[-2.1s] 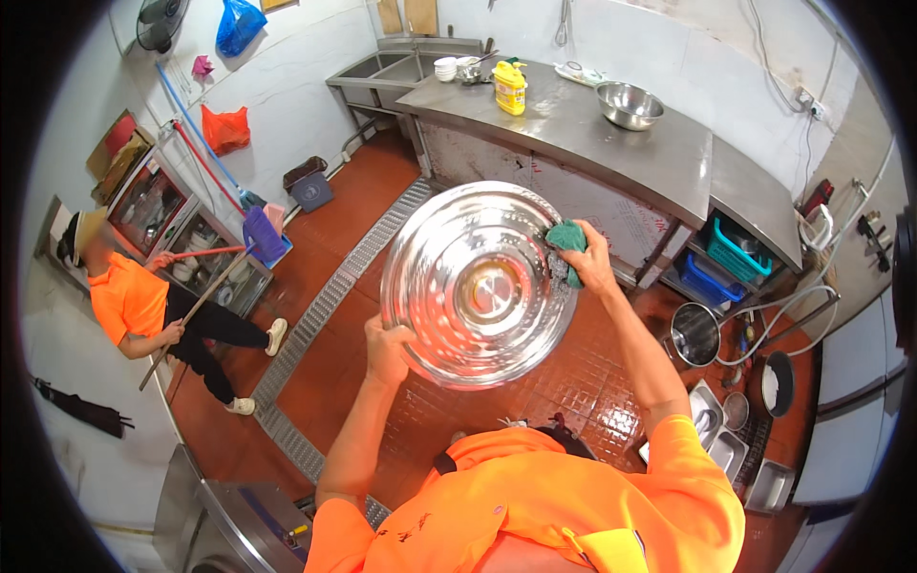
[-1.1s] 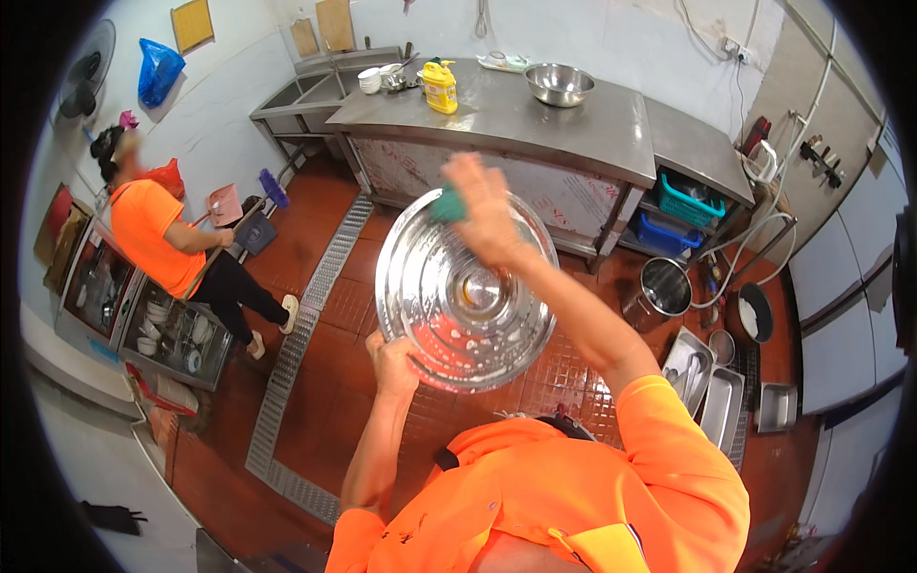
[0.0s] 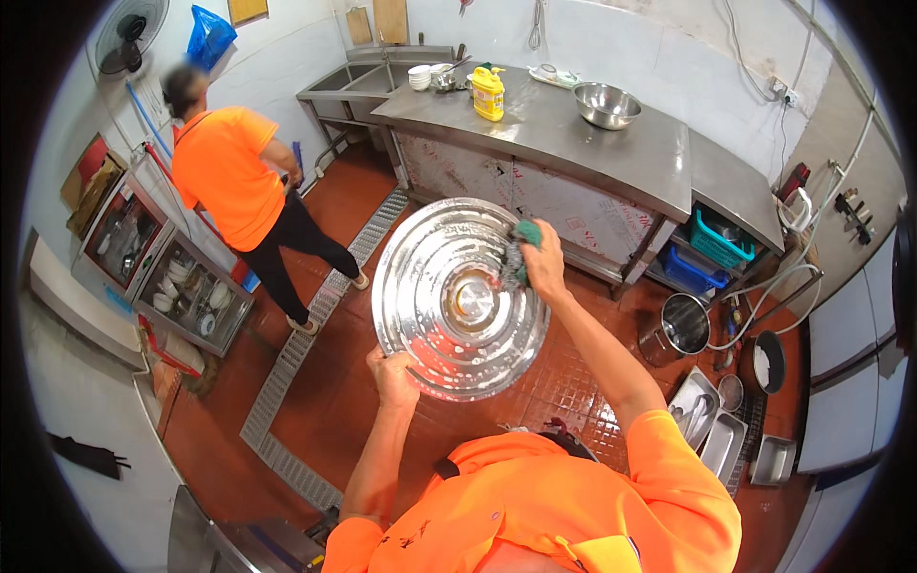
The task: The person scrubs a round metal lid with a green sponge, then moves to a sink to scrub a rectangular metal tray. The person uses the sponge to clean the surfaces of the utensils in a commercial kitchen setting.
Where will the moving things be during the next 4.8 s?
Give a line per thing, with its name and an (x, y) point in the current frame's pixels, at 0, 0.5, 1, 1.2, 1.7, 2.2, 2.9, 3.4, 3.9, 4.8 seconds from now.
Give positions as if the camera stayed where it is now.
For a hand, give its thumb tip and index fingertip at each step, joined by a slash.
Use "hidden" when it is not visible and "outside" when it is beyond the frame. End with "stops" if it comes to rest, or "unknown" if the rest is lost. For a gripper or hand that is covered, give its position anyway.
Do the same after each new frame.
round metal lid: (463, 299) (459, 315) (465, 299) (469, 308) (485, 335) (468, 347) (455, 353) (432, 364) (436, 377) (447, 353)
green sponge with steel wool: (521, 246) (557, 296) (564, 283) (556, 280) (453, 240) (480, 258) (407, 339) (381, 345) (409, 308) (396, 323)
left hand: (410, 356)/(412, 337) (442, 360)/(444, 355) (397, 332)/(397, 308) (420, 347)/(414, 321) (441, 365)/(440, 341) (430, 375)/(431, 354) (421, 352)/(408, 350) (396, 376)/(382, 378) (390, 384)/(381, 380) (400, 389)/(394, 377)
right hand: (525, 244)/(537, 220) (553, 287)/(540, 273) (563, 281)/(551, 261) (556, 274)/(548, 255) (455, 258)/(446, 226) (479, 264)/(462, 244) (421, 343)/(405, 314) (406, 345)/(383, 326) (418, 316)/(395, 293) (411, 327)/(386, 299)

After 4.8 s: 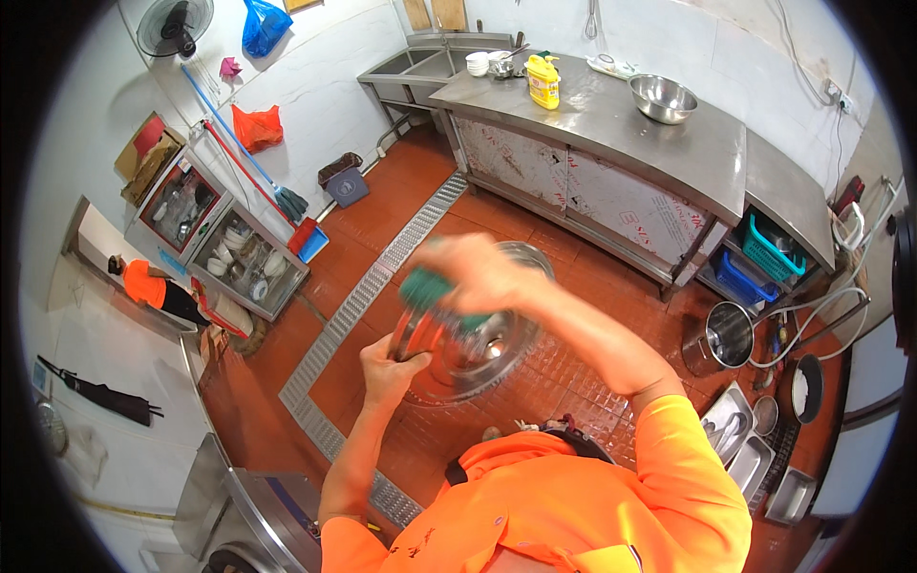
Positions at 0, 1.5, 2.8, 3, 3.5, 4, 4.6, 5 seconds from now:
round metal lid: (476, 327) (491, 333) (474, 317) (479, 313) (477, 308) (464, 298) (549, 281) (576, 226)
green sponge with steel wool: (427, 291) (491, 233) (535, 252) (522, 234) (455, 231) (533, 252) (618, 249) (676, 218)
left hand: (426, 356)/(421, 344) (441, 366)/(437, 337) (419, 350)/(420, 333) (424, 351)/(423, 325) (416, 350)/(412, 320) (408, 339)/(405, 312) (492, 292)/(497, 273) (524, 231)/(526, 219)
right hand: (441, 296)/(419, 267) (485, 249)/(482, 214) (526, 258)/(524, 232) (515, 240)/(513, 211) (464, 250)/(451, 208) (525, 252)/(535, 229) (614, 240)/(621, 232) (678, 202)/(673, 207)

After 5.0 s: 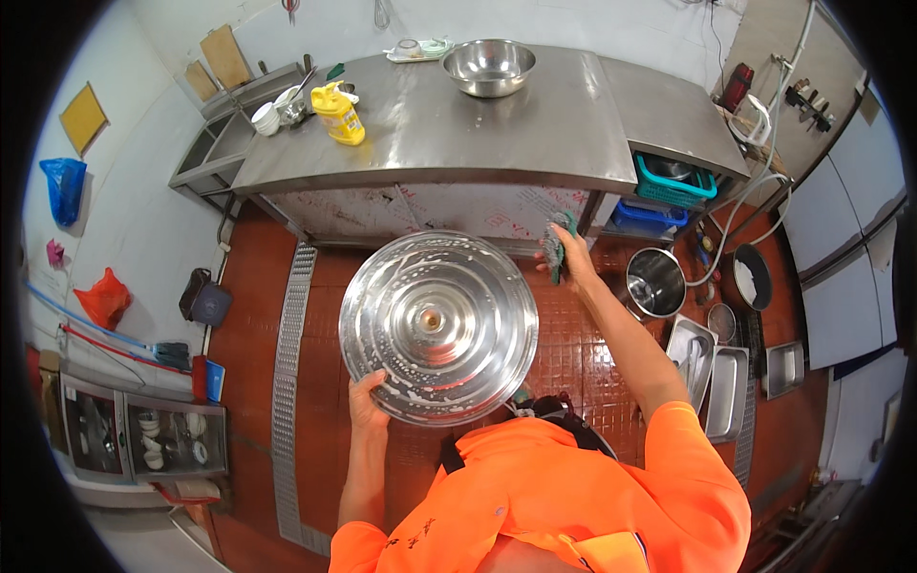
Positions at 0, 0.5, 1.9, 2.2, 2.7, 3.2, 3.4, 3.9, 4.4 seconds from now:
round metal lid: (437, 327) (401, 238) (524, 160) (525, 164) (521, 161) stops
green sponge with steel wool: (557, 244) (539, 159) (499, 173) (521, 130) (500, 136) (496, 169) (495, 138) (490, 168) (552, 137)
left hand: (382, 375)/(377, 349) (352, 277)/(347, 265) (483, 170)/(476, 169) (478, 171)/(478, 181) (478, 169)/(478, 178) (476, 171)/(473, 183) (477, 169)/(475, 180) (471, 171)/(476, 180) (478, 169)/(476, 177)
right hand: (553, 226)/(548, 227) (529, 154)/(540, 144) (505, 173)/(498, 158) (522, 140)/(517, 124) (513, 141)/(501, 129) (502, 171)/(491, 157) (506, 141)/(494, 130) (498, 167)/(486, 155) (558, 145)/(549, 131)

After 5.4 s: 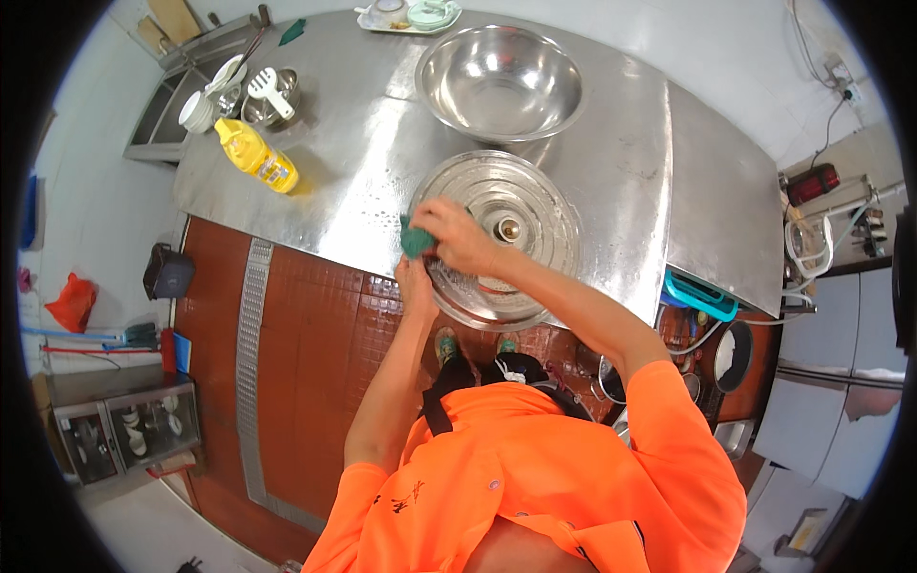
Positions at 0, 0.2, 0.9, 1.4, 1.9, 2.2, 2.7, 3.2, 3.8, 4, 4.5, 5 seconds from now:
round metal lid: (496, 239) (501, 236) (584, 262) (551, 245) (546, 224) (551, 248) (546, 253) (545, 251) (548, 254) (550, 246) (552, 244) (559, 249)
green sponge with steel wool: (415, 238) (466, 155) (681, 226) (521, 281) (531, 246) (491, 243) (516, 288) (518, 299) (598, 265) (509, 301) (525, 293) (514, 253)
left hand: (421, 243)/(430, 239) (455, 252)/(447, 241) (529, 315)/(525, 316) (507, 305)/(508, 303) (469, 249)/(463, 222) (483, 261)/(483, 246) (475, 267)/(477, 252) (474, 262)/(478, 249) (476, 263)/(478, 252) (478, 262)/(478, 256) (486, 236)/(487, 239) (490, 235)/(494, 253)
right hand: (427, 244)/(416, 224) (473, 169)/(470, 149) (686, 210)/(675, 206) (537, 276)/(529, 261) (544, 257)/(537, 237) (513, 242)/(500, 223) (533, 288)/(526, 268) (535, 293)/(527, 276) (599, 280)/(603, 257) (526, 305)/(523, 283) (539, 287)/(530, 272) (534, 262)/(521, 241)

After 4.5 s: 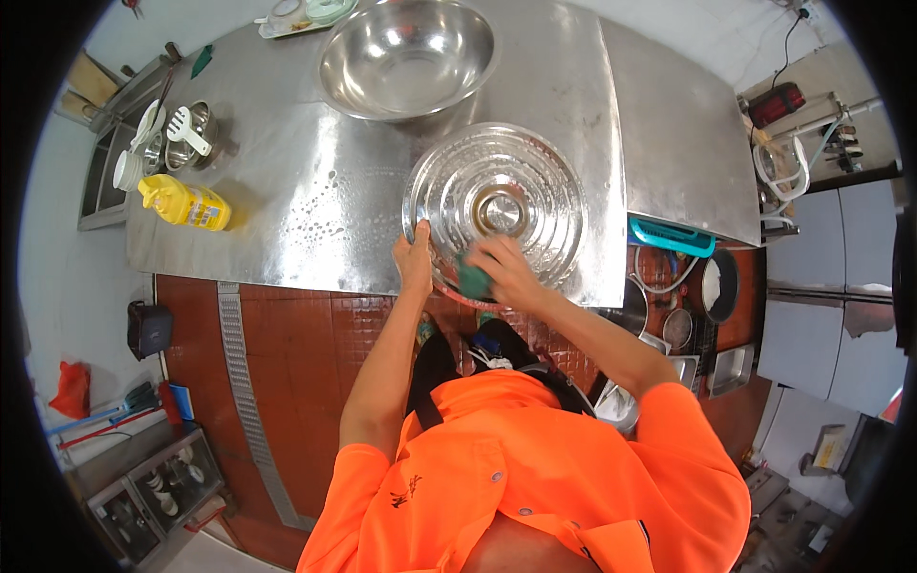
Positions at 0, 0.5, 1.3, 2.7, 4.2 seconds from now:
round metal lid: (494, 215) (501, 219) (502, 220) (544, 174) (590, 376)
green sponge with steel wool: (473, 276) (452, 237) (433, 190) (580, 199) (625, 442)
left hand: (423, 224)/(426, 226) (426, 222)/(435, 239) (436, 229)/(436, 232) (433, 210)/(429, 196) (542, 355)/(546, 336)
right hand: (487, 266)/(473, 253) (476, 241)/(456, 223) (456, 177)/(435, 163) (576, 201)/(602, 184) (633, 444)/(637, 436)

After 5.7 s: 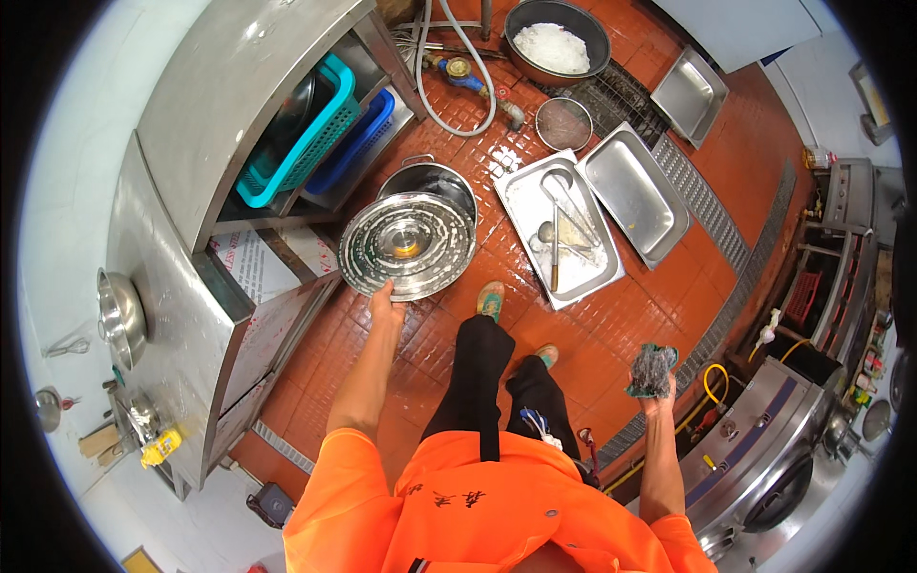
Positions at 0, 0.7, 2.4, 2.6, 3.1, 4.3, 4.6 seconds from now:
round metal lid: (407, 246) (421, 324) (418, 222) stops
green sponge with steel wool: (652, 371) (678, 334) (725, 258) (737, 259) (652, 227) (660, 166) (662, 180)
left hand: (388, 278)/(387, 274) (397, 357)/(395, 354) (553, 344)/(550, 341) (609, 311)/(608, 306) (567, 281)/(552, 276) (630, 235)/(624, 229) (610, 219)/(608, 207)
right hand: (661, 359)/(653, 353) (685, 317)/(673, 317) (721, 248)/(712, 248) (737, 248)/(730, 248) (649, 221)/(644, 222) (655, 163)/(655, 164) (661, 170)/(658, 169)

